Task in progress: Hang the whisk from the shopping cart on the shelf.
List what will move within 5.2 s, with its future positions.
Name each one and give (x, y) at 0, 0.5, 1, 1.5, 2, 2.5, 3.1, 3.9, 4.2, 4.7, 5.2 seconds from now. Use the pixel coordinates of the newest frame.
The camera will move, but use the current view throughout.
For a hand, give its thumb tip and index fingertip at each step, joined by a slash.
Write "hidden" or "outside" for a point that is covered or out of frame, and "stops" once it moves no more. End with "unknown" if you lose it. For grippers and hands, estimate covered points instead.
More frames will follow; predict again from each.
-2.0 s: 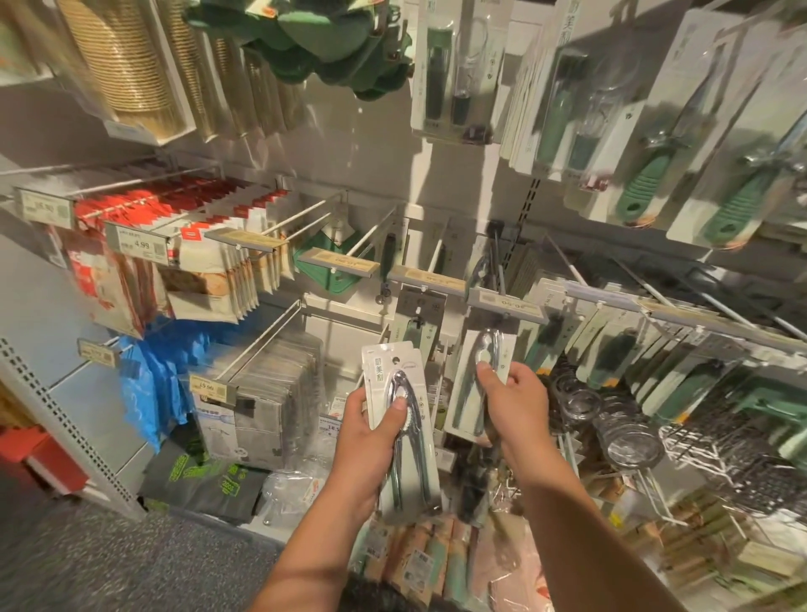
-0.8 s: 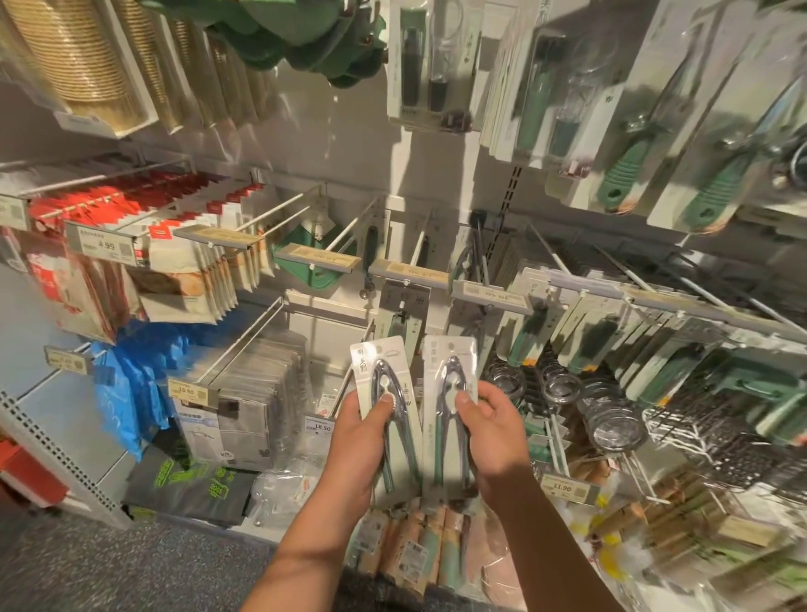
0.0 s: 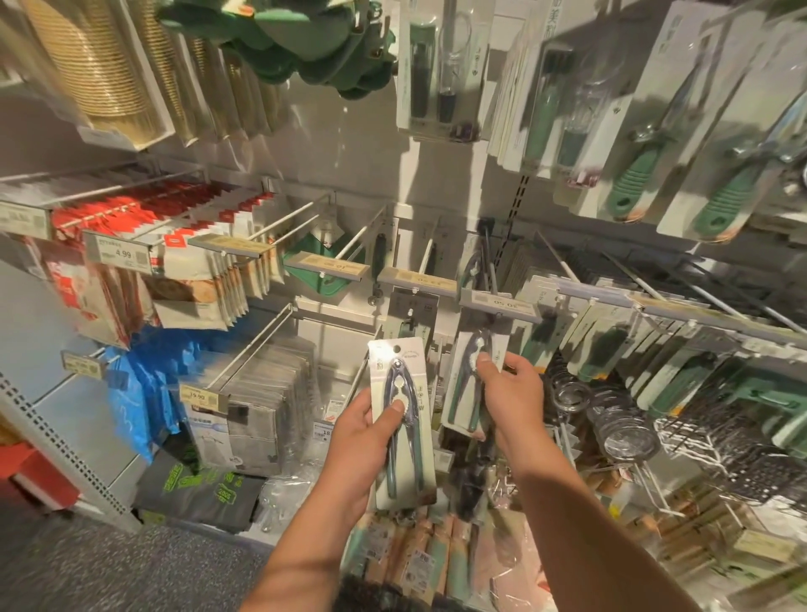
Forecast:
carded green-handled metal cracker tool: (472, 382) (476, 355) (476, 355) hidden hidden hidden hidden hidden hidden hidden hidden
carded green-handled metal cracker tool: (402, 423) (413, 425) (442, 428) (487, 398) (478, 387) (474, 344) stops
left hand: (400, 406)/(406, 387) (401, 400)/(405, 395) (427, 413)/(440, 398) (442, 415)/(445, 394) (431, 411)/(431, 392) (447, 417)/(451, 400) outside outside outside outside outside
right hand: (486, 347)/(501, 346) (450, 396)/(444, 398) (450, 414)/(447, 410) (495, 374)/(497, 373) (490, 354)/(496, 354) (490, 398)/(488, 411) outside outside outside outside outside

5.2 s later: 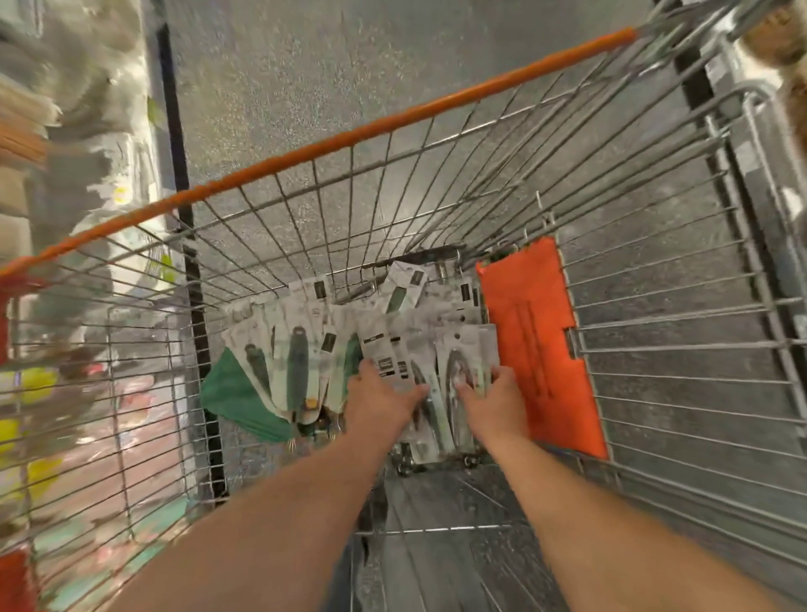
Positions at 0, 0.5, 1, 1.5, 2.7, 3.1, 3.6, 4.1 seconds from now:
carded green-handled metal cracker tool: (467, 382) (472, 395) (405, 413) (41, 540) hidden hidden hidden hidden
carded green-handled metal cracker tool: hidden (377, 406) (345, 416) outside hidden hidden hidden hidden
left hand: (428, 384)/(374, 366) (378, 406)/(373, 390) (352, 421)/(345, 404) outside unknown
right hand: (456, 382)/(484, 373) (474, 371)/(467, 366) (397, 377)/(402, 375) outside/(19, 480) unknown

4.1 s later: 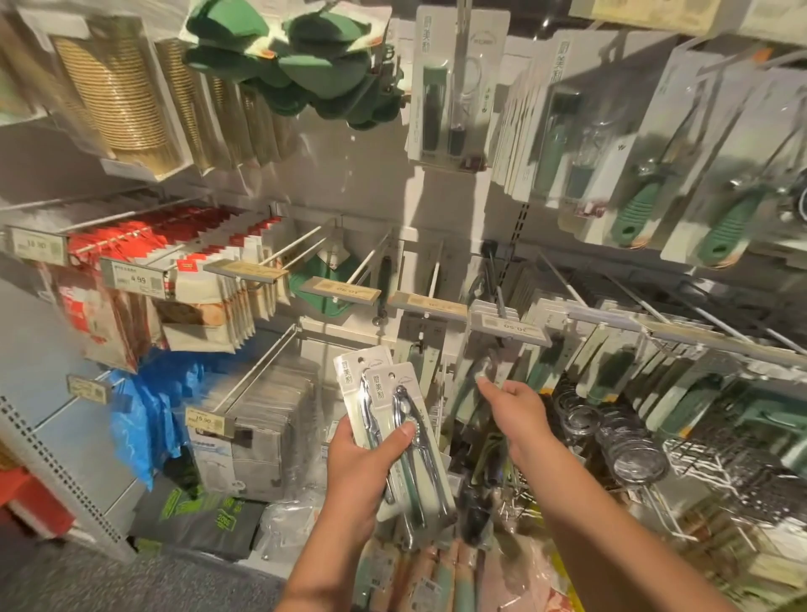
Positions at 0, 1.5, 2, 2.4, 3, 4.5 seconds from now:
carded green-handled metal cracker tool: (414, 448) (500, 423) (487, 410) (480, 394) (476, 371) hidden
carded green-handled metal cracker tool: (367, 414) (423, 440) (402, 435) (405, 435) (408, 441) (486, 414)
left hand: (415, 427)/(386, 401) (420, 430)/(422, 415) (405, 423)/(400, 402) (408, 426)/(405, 407) (414, 429)/(412, 416) (410, 401)/(408, 392)
right hand: (481, 372)/(486, 379) (501, 404)/(505, 404) (498, 378)/(505, 382) (490, 361)/(499, 389) (447, 407)/(440, 415) (496, 373)/(499, 378)

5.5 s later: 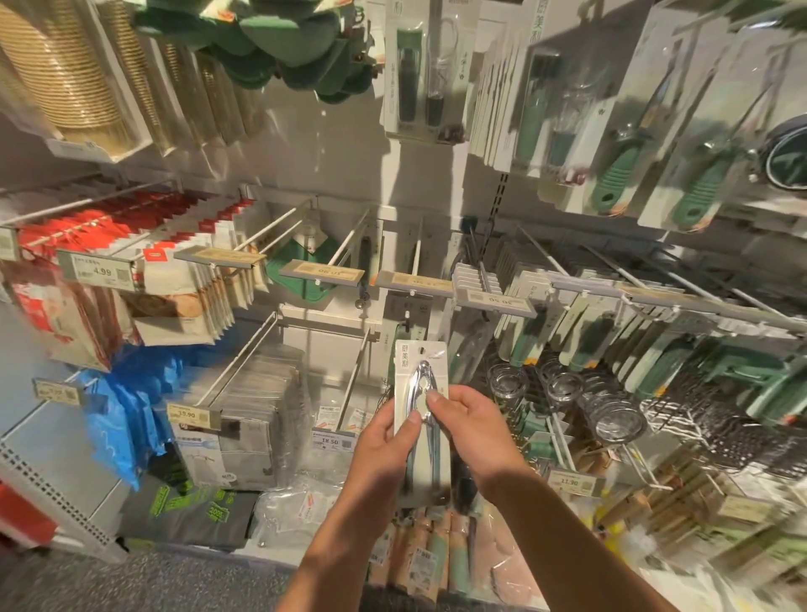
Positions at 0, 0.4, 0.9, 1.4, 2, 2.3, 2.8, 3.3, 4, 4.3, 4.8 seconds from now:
carded green-handled metal cracker tool: (422, 423) (446, 412) (476, 392) (470, 382) (468, 352) (468, 352) hidden hidden hidden hidden hidden
left hand: (418, 415)/(427, 394) (425, 416)/(429, 400) (432, 414)/(433, 397) (419, 405)/(420, 389) (420, 401)/(422, 388) (462, 443)/(469, 440) outside outside outside outside outside
right hand: (429, 393)/(424, 397) (454, 388)/(450, 387) (487, 363)/(484, 362) (481, 340)/(487, 342) (480, 371)/(490, 379) (515, 442)/(510, 459) outside outside outside outside outside

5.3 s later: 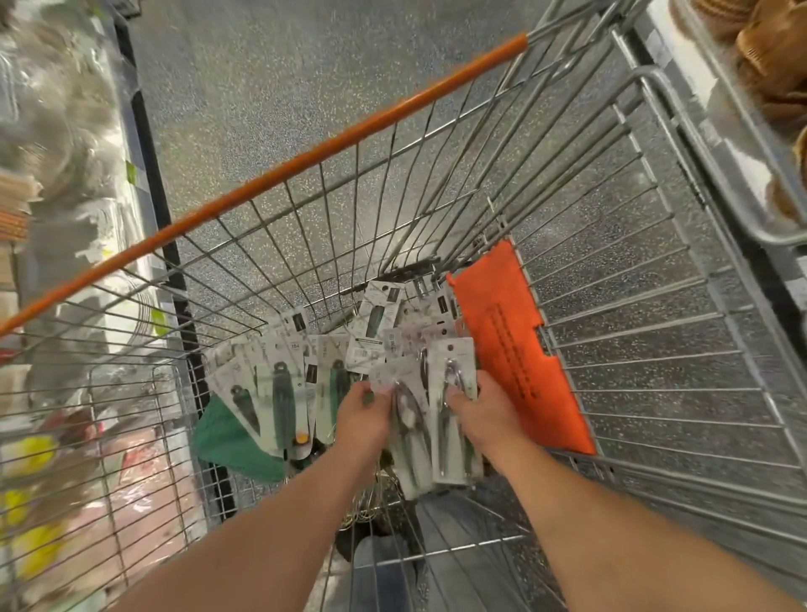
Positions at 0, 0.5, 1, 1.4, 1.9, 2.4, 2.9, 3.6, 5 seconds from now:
carded green-handled metal cracker tool: hidden hidden (429, 385) (430, 403) (411, 408) (398, 405) (278, 432) hidden hidden
carded green-handled metal cracker tool: (453, 410) (397, 430) (358, 431) (354, 433) (348, 424) (329, 430) (183, 475) hidden hidden
left hand: (385, 387)/(383, 387) (375, 364)/(375, 379) (373, 396)/(357, 388) (365, 386)/(340, 377) (355, 388)/(337, 385) (335, 395)/(320, 391) (136, 406)/(123, 407) unknown
right hand: (445, 387)/(445, 379) (408, 369)/(407, 375) (435, 382)/(456, 364) (421, 386)/(454, 377) (398, 390)/(432, 370) (385, 391)/(420, 370) (250, 421)/(283, 382) unknown

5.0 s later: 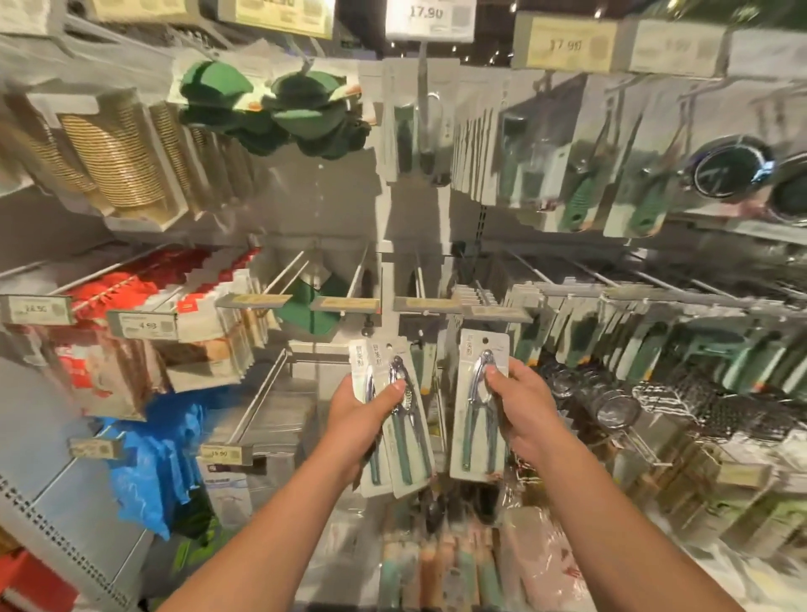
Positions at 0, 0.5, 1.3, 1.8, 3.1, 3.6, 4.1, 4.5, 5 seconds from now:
carded green-handled metal cracker tool: (479, 406) (488, 391) (482, 360) hidden hidden hidden hidden hidden hidden
carded green-handled metal cracker tool: (403, 419) (441, 394) (462, 419) (497, 411) (481, 368) (478, 352) (478, 352) hidden hidden
carded green-handled metal cracker tool: (371, 416) (409, 398) (425, 428) (450, 436) (440, 409) (439, 421) (458, 427) (488, 408) (490, 390)
carded green-handled metal cracker tool: hidden hidden hidden hidden hidden hidden (419, 404) (440, 423) (436, 417)
left hand: (403, 383)/(389, 365) (439, 366)/(422, 352) (448, 394)/(439, 383) (444, 405)/(448, 390) (431, 375)/(428, 368) (430, 388)/(433, 384) (440, 392)/(437, 388) (431, 388)/(433, 378) (424, 387)/(422, 375)
right hand: (481, 356)/(483, 356) (484, 347)/(486, 350) (458, 394)/(456, 398) (490, 390)/(491, 396) (472, 349)/(487, 356) (467, 380)/(465, 397) (454, 411)/(460, 416) (490, 392)/(488, 390) (490, 354)/(492, 360)

